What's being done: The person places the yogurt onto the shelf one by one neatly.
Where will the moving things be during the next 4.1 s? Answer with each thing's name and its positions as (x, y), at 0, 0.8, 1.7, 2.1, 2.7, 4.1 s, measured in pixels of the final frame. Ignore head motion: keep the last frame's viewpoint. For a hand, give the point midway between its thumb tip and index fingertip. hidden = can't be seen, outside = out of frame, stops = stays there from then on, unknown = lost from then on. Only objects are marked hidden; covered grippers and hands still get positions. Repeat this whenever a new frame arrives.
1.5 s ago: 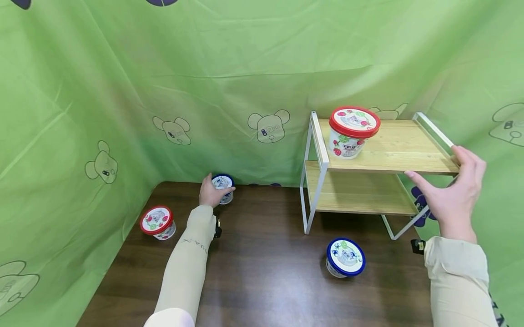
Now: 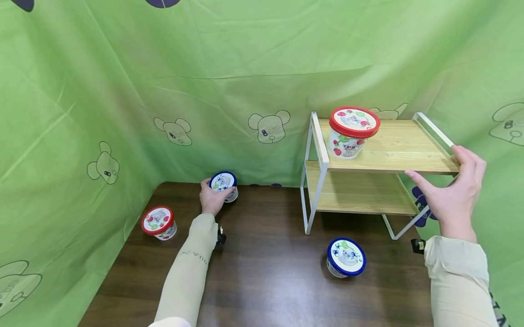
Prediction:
blue-lidded yogurt cup: (225, 185) (226, 183) (235, 185) (240, 184) (247, 185) (258, 187)
left hand: (226, 183) (227, 181) (237, 182) (242, 181) (250, 181) (261, 183)

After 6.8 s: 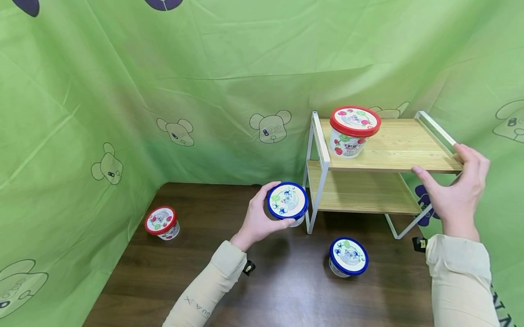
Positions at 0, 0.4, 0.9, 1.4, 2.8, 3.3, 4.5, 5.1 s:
blue-lidded yogurt cup: (287, 203) (291, 206) (295, 207) (296, 208) (297, 209) (305, 211) (336, 227) (343, 221)
left hand: (292, 203) (296, 205) (299, 206) (300, 208) (302, 208) (310, 211) (341, 230) (347, 222)

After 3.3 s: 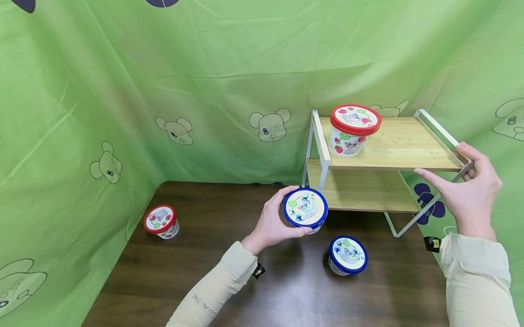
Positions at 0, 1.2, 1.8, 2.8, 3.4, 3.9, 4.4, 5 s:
blue-lidded yogurt cup: (305, 210) (336, 226) (343, 220) (354, 211) (356, 203) (357, 195) (355, 190) (351, 187)
left hand: (310, 209) (341, 228) (347, 221) (357, 211) (360, 202) (359, 195) (360, 190) (354, 182)

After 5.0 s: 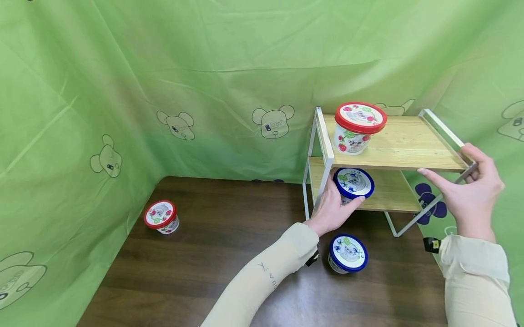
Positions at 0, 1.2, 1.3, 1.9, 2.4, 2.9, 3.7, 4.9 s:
left hand: (356, 181) (354, 181) (356, 183) (367, 191) (366, 195) (366, 200) (345, 202) (311, 187)

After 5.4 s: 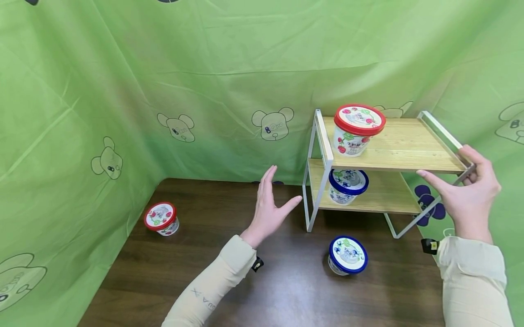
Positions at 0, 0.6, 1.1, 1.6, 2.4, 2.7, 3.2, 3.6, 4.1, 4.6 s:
left hand: (293, 181) (265, 176) (246, 177) (231, 176) (209, 176) (198, 174) (182, 175) (170, 178) (158, 184) (161, 197)

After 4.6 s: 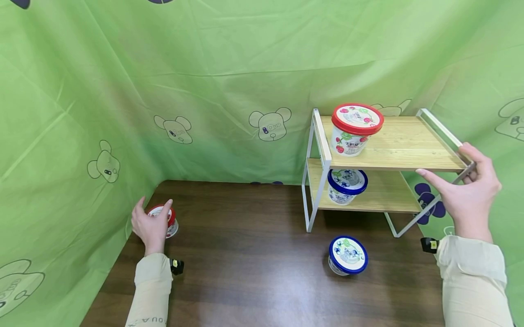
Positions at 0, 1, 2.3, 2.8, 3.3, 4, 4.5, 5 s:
red-lidded yogurt cup: (162, 221) (162, 221) (159, 221) (159, 220) (163, 219) (172, 216) (182, 211) (189, 208)
left hand: (159, 199) (159, 216) (162, 222) (161, 220) (165, 218) (171, 213) (182, 208) (190, 205)

